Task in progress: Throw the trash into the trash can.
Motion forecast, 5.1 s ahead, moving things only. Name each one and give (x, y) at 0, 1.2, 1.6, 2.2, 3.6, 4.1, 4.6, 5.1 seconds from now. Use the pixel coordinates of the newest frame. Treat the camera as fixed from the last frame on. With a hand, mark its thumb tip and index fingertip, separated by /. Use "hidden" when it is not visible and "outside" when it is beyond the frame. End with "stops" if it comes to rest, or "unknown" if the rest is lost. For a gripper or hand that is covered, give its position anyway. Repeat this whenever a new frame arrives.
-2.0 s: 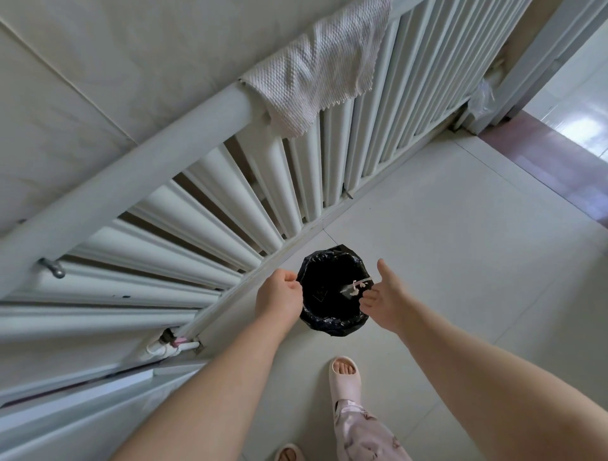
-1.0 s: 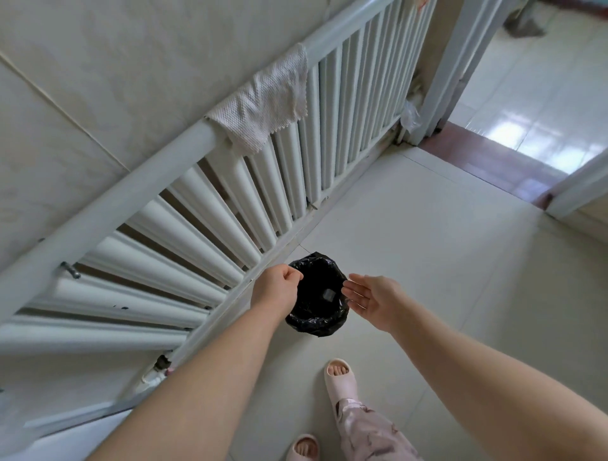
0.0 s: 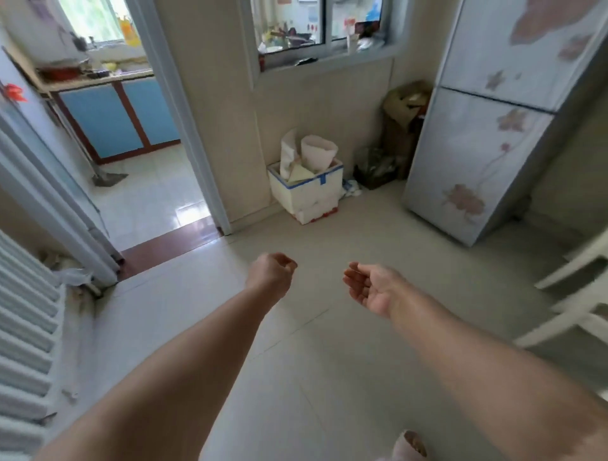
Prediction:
small milk carton with straw: hidden outside outside outside outside outside outside (507, 174)
left hand: (293, 260)/(297, 263) outside outside outside outside outside outside (511, 172)/(497, 164)
right hand: (358, 268)/(350, 265) outside outside outside outside outside outside (566, 189)/(571, 181)

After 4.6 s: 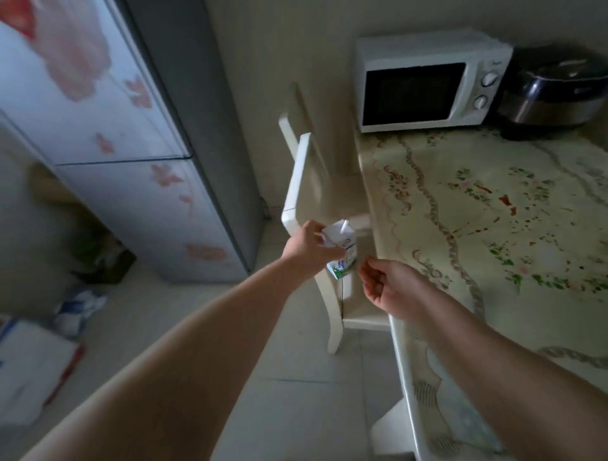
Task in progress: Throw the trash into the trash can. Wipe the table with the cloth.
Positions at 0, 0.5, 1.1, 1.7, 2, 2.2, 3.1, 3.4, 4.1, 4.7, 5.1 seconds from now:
small milk carton with straw: (340, 250) (73, 414) outside hidden hidden hidden hidden hidden hidden hidden hidden
left hand: (344, 253)/(328, 233) (75, 411)/(46, 409) outside unknown
right hand: (362, 264)/(361, 261) (176, 365)/(163, 369) outside unknown

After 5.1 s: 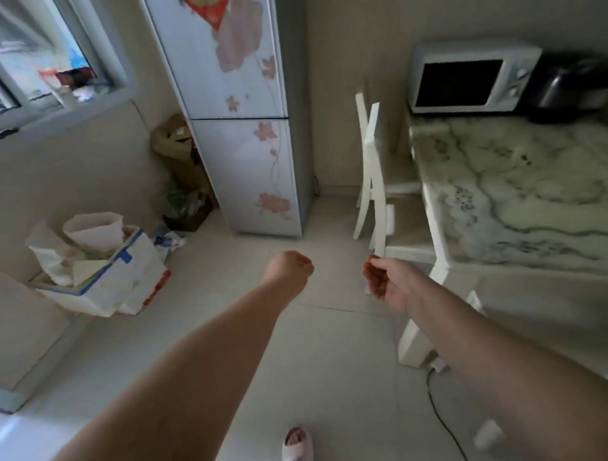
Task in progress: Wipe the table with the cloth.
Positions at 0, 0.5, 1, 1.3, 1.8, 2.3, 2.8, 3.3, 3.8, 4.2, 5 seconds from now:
purple cloth: hidden outside outside outside outside outside outside (525, 197) (478, 219) (480, 231) (456, 213)
left hand: (311, 266)/(312, 266) (402, 200)/(402, 206) (493, 208)/(495, 211) (568, 201)/(566, 203) outside outside outside (514, 184)/(519, 189) (460, 203)/(467, 204) (461, 223)/(492, 209) (470, 209)/(473, 194)
right hand: (369, 261)/(368, 257) (469, 223)/(466, 218) (571, 242)/(572, 239) outside outside outside outside (555, 176)/(552, 170) (511, 211)/(505, 205) (529, 226)/(524, 231) (511, 209)/(510, 207)

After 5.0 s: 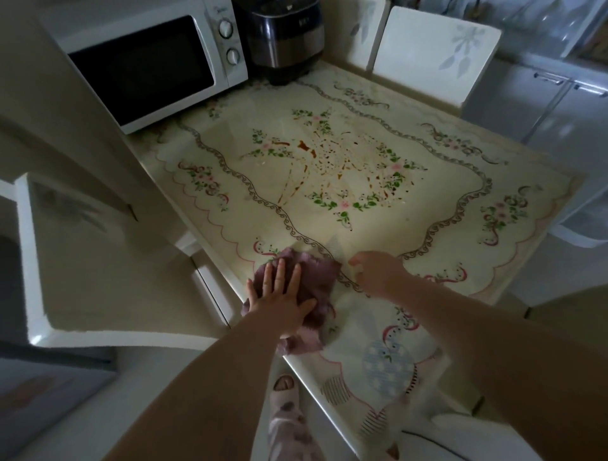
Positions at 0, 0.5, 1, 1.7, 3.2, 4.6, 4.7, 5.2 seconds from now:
purple cloth: (296, 297) (256, 252) (246, 231) (219, 186) (297, 180) (351, 216) (325, 213) (292, 207)
left hand: (313, 295)/(298, 262) (266, 242)/(254, 215) (264, 219)/(238, 197) (238, 171)/(209, 158) (316, 169)/(317, 149) (352, 182)/(362, 190) (323, 183)/(328, 183) (301, 219)/(307, 197)
right hand: (359, 272)/(351, 260) (308, 248)/(305, 236) (312, 218)/(301, 223) (273, 169)/(268, 160) (370, 198)/(364, 192) (419, 251)/(409, 235) (408, 243)/(397, 227) (354, 222)/(345, 214)

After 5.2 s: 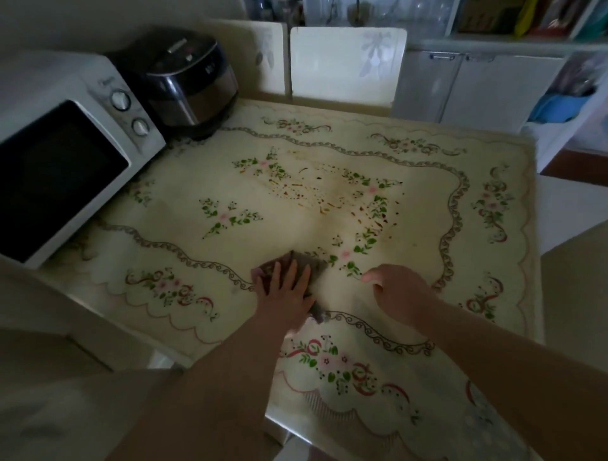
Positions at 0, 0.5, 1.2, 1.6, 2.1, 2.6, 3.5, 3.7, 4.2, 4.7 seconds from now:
purple cloth: (289, 278) (215, 247) (198, 187) (222, 166) (281, 168) (366, 196) (539, 292) (519, 279) outside (466, 420)
left hand: (311, 291)/(305, 262) (249, 263)/(236, 242) (228, 206)/(212, 192) (246, 188)/(234, 170) (307, 197)/(301, 175) (376, 229)/(372, 202) (462, 273)/(464, 275) (419, 252)/(449, 244) (354, 405)/(339, 351) (388, 373)/(369, 326)
right hand: (379, 279)/(360, 271) (319, 268)/(306, 257) (286, 250)/(279, 227) (299, 230)/(280, 216) (416, 232)/(403, 205) (469, 264)/(461, 234) (536, 309)/(516, 270) (531, 326)/(508, 289) (534, 414)/(517, 364) (563, 356)/(547, 326)

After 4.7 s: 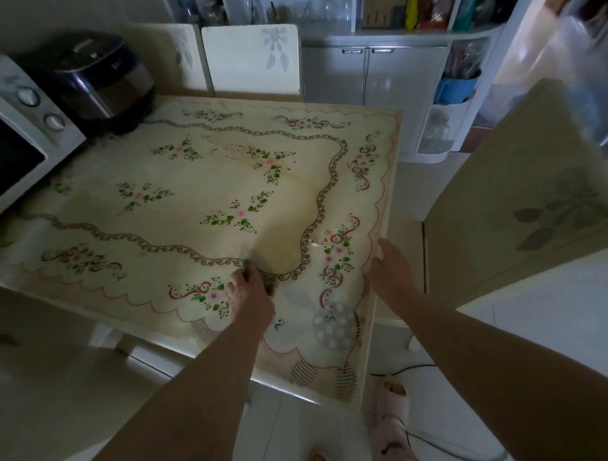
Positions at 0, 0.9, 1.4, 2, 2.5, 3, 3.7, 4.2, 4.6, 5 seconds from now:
purple cloth: (255, 282) (399, 208) (400, 184) (331, 325) (341, 375) (354, 308) (354, 308) (338, 302) (397, 190) (400, 171)
small food crumbs: (319, 241) (371, 255) (397, 262) (402, 271) (437, 272) (388, 245) (371, 253) (398, 213) (427, 161) (438, 131)
left hand: (261, 295)/(246, 261) (370, 243)/(376, 225) (356, 221)/(361, 205) (306, 333)/(289, 301) (327, 348)/(292, 327) (322, 265)/(307, 276) (352, 239)/(349, 244) (321, 322)/(292, 328) (370, 222)/(343, 228) (377, 207)/(353, 211)
right hand: (377, 256)/(374, 240) (396, 241)/(384, 242) (402, 246)/(393, 246) (405, 267)/(391, 268) (453, 281)/(433, 277) (393, 232)/(385, 239) (383, 237)/(372, 238) (409, 193)/(405, 195) (443, 135)/(444, 136) (458, 100)/(462, 97)

